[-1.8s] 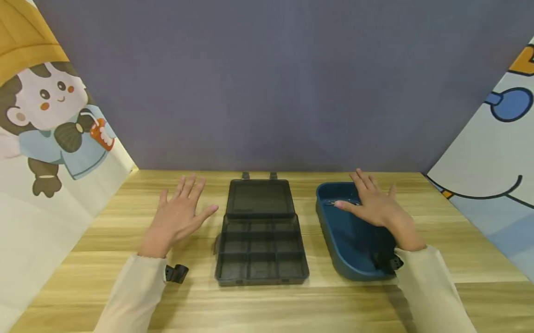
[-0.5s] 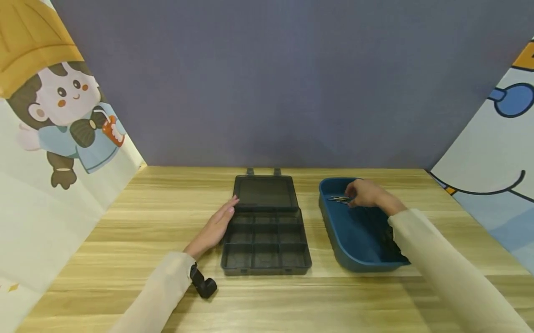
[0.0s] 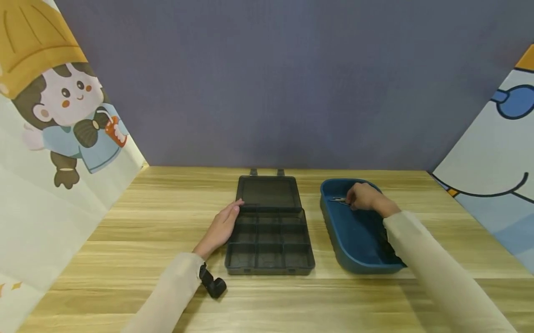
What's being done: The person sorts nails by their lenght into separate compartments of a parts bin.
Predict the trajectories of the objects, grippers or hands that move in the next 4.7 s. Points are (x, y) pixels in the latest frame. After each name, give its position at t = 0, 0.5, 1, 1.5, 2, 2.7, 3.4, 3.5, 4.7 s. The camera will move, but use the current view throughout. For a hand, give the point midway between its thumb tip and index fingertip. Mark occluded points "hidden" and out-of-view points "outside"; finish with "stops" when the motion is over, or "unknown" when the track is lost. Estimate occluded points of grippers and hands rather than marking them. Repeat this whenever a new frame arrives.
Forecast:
small silver nail: hidden hidden hidden hidden (346, 195) (325, 198) (300, 206) (299, 208) (293, 210)
right hand: (353, 207) (353, 206) (354, 207) (359, 200) (355, 196) (334, 198) (309, 208) (307, 209) (302, 211)

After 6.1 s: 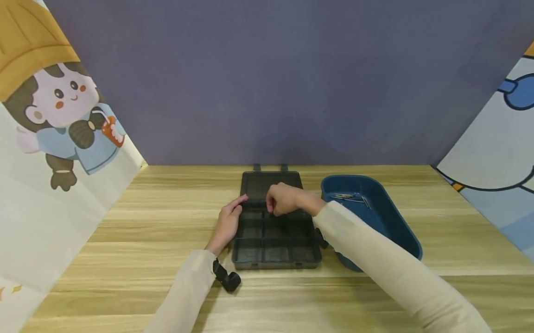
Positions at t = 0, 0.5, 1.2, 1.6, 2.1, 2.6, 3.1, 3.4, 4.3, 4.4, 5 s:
right hand: (276, 213) (295, 200) (321, 207) (334, 198) (358, 194) (365, 200) (367, 203) (368, 204) stops

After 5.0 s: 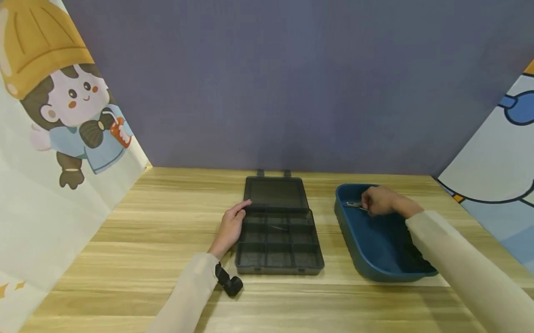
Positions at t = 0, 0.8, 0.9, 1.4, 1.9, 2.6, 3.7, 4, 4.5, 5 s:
small silver nail: (365, 210) (356, 199) (354, 198) (332, 196) (312, 199) (285, 208) (273, 216) (273, 221) stops
right hand: (374, 213) (367, 202) (364, 201) (340, 198) (320, 202) (292, 208) (278, 218) (278, 218) (279, 213) (296, 206)

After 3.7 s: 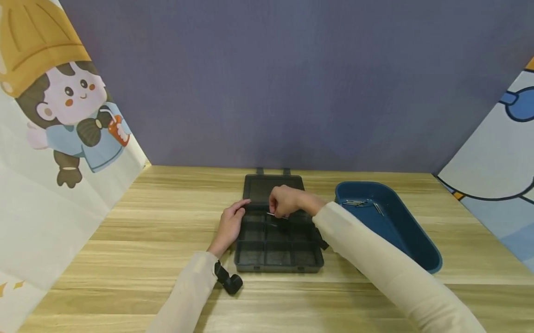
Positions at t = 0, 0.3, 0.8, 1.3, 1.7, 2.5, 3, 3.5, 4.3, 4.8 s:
right hand: (278, 216) (277, 216) (279, 212) (296, 204) (311, 198) (343, 199) (357, 204) (363, 207) stops

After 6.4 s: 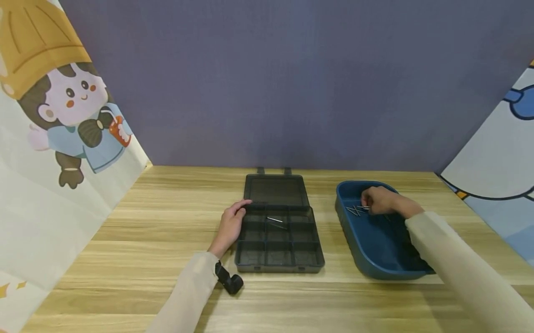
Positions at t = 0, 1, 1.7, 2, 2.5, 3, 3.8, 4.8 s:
small silver nail: (365, 207) (367, 202) (359, 209) (358, 210) (360, 205) (361, 200) (341, 197) (302, 199)
right hand: (373, 211) (376, 202) (368, 208) (367, 211) (370, 208) (375, 204) (349, 198) (310, 200)

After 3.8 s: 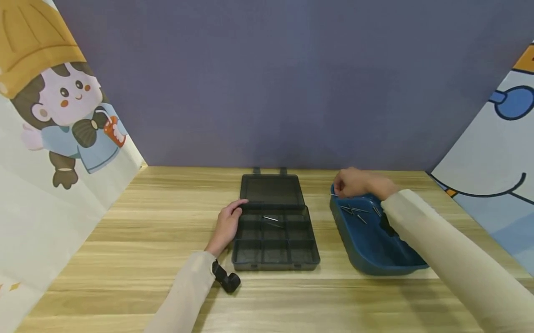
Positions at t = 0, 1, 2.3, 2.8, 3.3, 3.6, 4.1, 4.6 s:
small silver nail: (335, 195) (298, 198) (267, 210) (268, 209) (268, 217) stops
right hand: (344, 196) (306, 199) (273, 212) (273, 211) (273, 211) (278, 204) (310, 188) (347, 188)

